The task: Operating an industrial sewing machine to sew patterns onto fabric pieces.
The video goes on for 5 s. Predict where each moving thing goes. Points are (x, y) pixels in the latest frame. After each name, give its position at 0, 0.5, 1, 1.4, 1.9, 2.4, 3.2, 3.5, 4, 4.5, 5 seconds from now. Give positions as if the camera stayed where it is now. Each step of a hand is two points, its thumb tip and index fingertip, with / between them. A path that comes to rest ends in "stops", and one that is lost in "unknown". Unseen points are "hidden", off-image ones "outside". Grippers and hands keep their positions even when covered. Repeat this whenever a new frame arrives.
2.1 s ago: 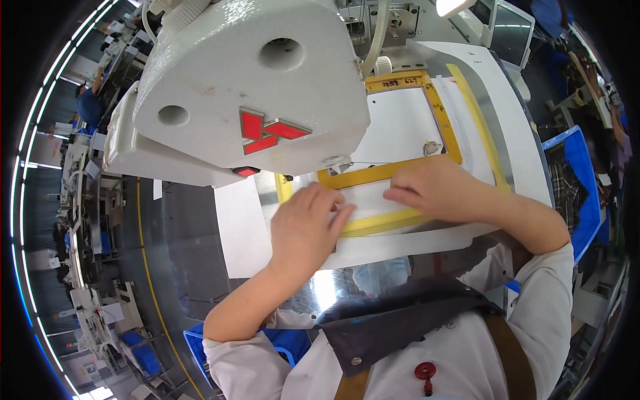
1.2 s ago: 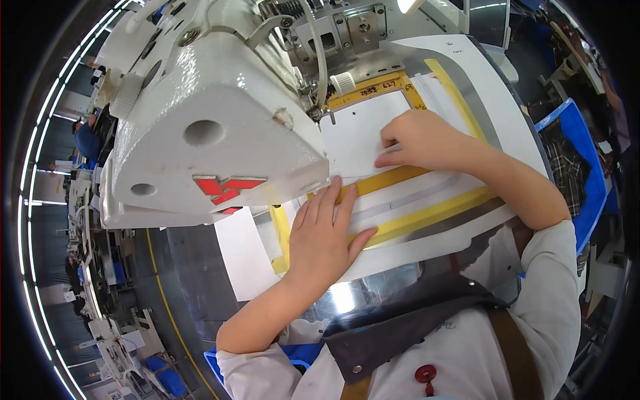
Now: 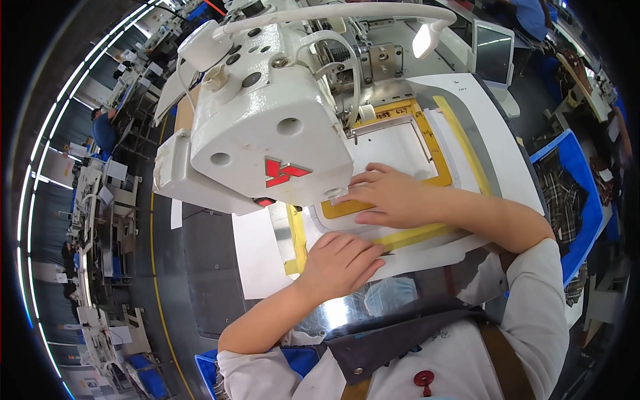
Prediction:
plaid fabric panel: hidden hidden hidden hidden (207, 336) (274, 282) (294, 265) (290, 269) (326, 242) (387, 218) (385, 207)
translucent white strip: hidden (398, 282) (393, 302) (388, 304) (387, 307) (375, 316) (401, 306) stops
left hand: (379, 260)/(380, 247) (178, 355)/(177, 348) (255, 310)/(252, 309) (269, 318)/(264, 316) (199, 353)/(195, 343) (285, 259)/(281, 247) (280, 193)/(273, 178) (281, 202)/(276, 182) (291, 206)/(284, 183) (287, 200)/(287, 185) (275, 198)/(274, 184)
right hand: (358, 218)/(345, 198) (446, 287)/(419, 275) (429, 292)/(410, 290) (426, 288)/(407, 291) (429, 296)/(406, 297) (413, 308)/(393, 305) (352, 255)/(329, 246) (351, 260)/(327, 251) (392, 242)/(370, 228) (462, 159)/(457, 150) (443, 150)/(439, 134)

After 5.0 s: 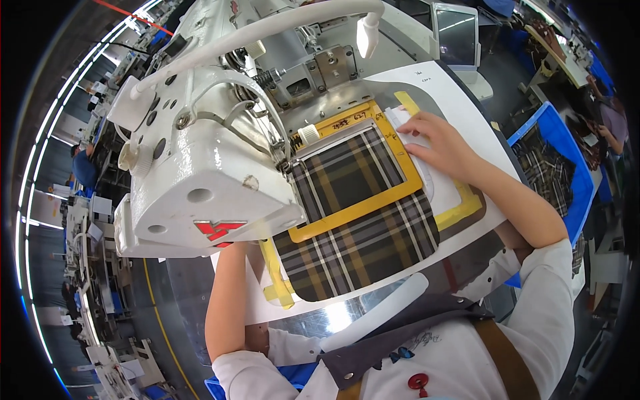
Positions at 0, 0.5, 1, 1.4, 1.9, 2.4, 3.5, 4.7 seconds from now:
plaid fabric panel: (356, 215) (354, 199) (353, 189) (354, 182) (351, 183) (353, 190) (336, 231) (336, 231)
plaid pocket piece with brand label: hidden hidden hidden hidden hidden hidden (526, 197) (549, 167)
left hand: (250, 219)/(247, 204) (241, 227)/(238, 214) (297, 276)/(291, 253) (343, 281)/(335, 244) (339, 282)/(327, 250) (334, 285)/(326, 257) (308, 266)/(303, 247) (322, 268)/(320, 248)
right hand: (409, 147)/(403, 131) (390, 120)/(392, 118) (426, 241)/(414, 220) (419, 245)/(410, 209) (416, 254)/(411, 216) (419, 258)/(415, 221) (539, 184)/(539, 181) (563, 153)/(563, 149)

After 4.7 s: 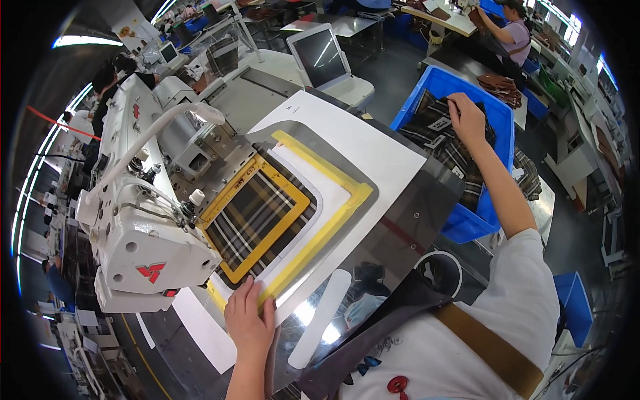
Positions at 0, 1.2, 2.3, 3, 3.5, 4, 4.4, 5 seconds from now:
plaid pocket piece with brand label: (442, 120) (249, 224) (262, 206) (263, 200) (267, 205) (266, 249) (254, 262) (250, 238)
left hand: (268, 301)/(258, 284) (219, 251)/(213, 239) (227, 247)/(218, 227) (212, 240)/(215, 225) (226, 252)/(217, 232) (217, 270)/(217, 255) (209, 266)/(204, 261) (241, 278)/(228, 255)
right hand: (449, 100)/(447, 96) (249, 191)/(247, 176) (270, 268)/(252, 261) (264, 258)/(253, 253) (268, 266)/(255, 261) (238, 252)/(225, 239) (242, 261)/(222, 245) (282, 208)/(266, 189)

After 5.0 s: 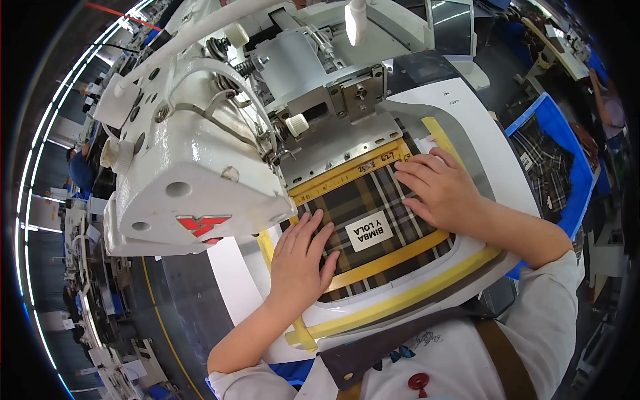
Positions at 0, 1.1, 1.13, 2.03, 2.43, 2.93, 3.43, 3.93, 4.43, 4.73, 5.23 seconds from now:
plaid pocket piece with brand label: (362, 218) (364, 218) (363, 218) (368, 223) (371, 224) (357, 219) (330, 224) (329, 228) (329, 224) (332, 224) (339, 231)
left hand: (332, 253)/(330, 226) (331, 250)/(329, 224) (330, 250)/(328, 225) (377, 237)/(371, 204) (384, 229)/(372, 197) (375, 226)/(369, 194) (387, 235)/(383, 229) (392, 235)/(381, 223) (387, 233)/(379, 226) (382, 234)/(376, 228) (384, 249)/(389, 243)
right hand: (407, 202)/(400, 175) (409, 199)/(402, 176) (409, 200)/(402, 177) (402, 211)/(389, 188) (395, 212)/(380, 192) (410, 223)/(396, 225) (402, 221)/(401, 217) (394, 220)/(392, 215) (393, 221)/(394, 218) (390, 224)/(394, 222) (403, 236)/(399, 232)

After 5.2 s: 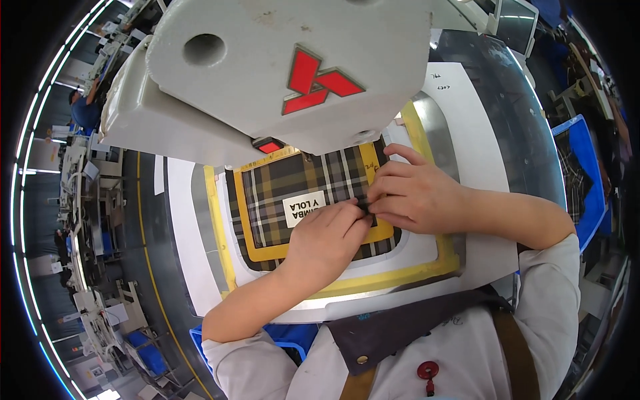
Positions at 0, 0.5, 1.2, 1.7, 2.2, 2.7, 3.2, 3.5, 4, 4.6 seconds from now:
plaid pocket piece with brand label: (304, 195) (292, 199) (280, 203) (286, 210) (261, 213) (235, 212) (237, 212) (239, 216) (287, 207) (287, 207)
left hand: (357, 229)/(363, 223) (351, 228)/(357, 220) (342, 226)/(353, 207) (338, 260)/(344, 238) (324, 248)/(326, 224) (313, 219)/(308, 190) (316, 218)/(303, 191) (317, 226)/(315, 201) (312, 239)/(308, 230) (308, 249)/(309, 244)
right hand: (384, 216)/(379, 212) (385, 222)/(373, 213) (374, 253)/(364, 235) (365, 255)/(359, 237) (350, 241)/(343, 226) (346, 202)/(344, 192) (353, 201)/(350, 194) (365, 201)/(361, 188) (385, 186)/(384, 180) (456, 187)/(458, 181)

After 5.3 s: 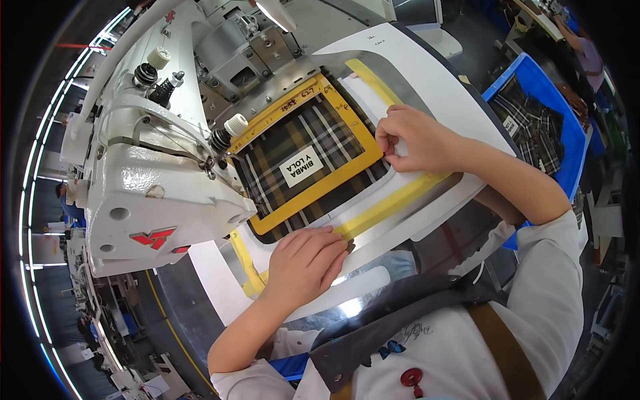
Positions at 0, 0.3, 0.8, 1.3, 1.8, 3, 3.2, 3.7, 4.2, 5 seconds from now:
plaid fabric panel: (325, 205) (342, 158) (364, 167) (306, 230) outside hidden hidden hidden hidden hidden
plaid pocket piece with brand label: (298, 160) (323, 174) (350, 185) (317, 228) outside hidden hidden hidden hidden hidden
translucent white strip: (340, 294) (340, 294) (340, 294) (340, 294) (340, 294) (369, 302) (352, 311) stops
translucent white strip: hidden hidden hidden hidden hidden (370, 265) (351, 271) (331, 242) (305, 200) (329, 185)
left hand: (339, 253)/(342, 244) (364, 245)/(370, 225) (372, 249)/(389, 233) (201, 273)/(195, 262) outside (348, 276)/(337, 276) (333, 274)/(321, 273) (280, 225)/(273, 220) (316, 255)/(299, 228) (315, 249)/(295, 218)
right hand: (390, 156)/(390, 148) (425, 205)/(425, 193) (431, 219)/(426, 215) (437, 201)/(425, 191) (397, 264)/(371, 269) (378, 275)/(366, 254) (358, 268)/(367, 257) (340, 226)/(352, 215) (311, 191)/(325, 182) (358, 147)/(364, 128)

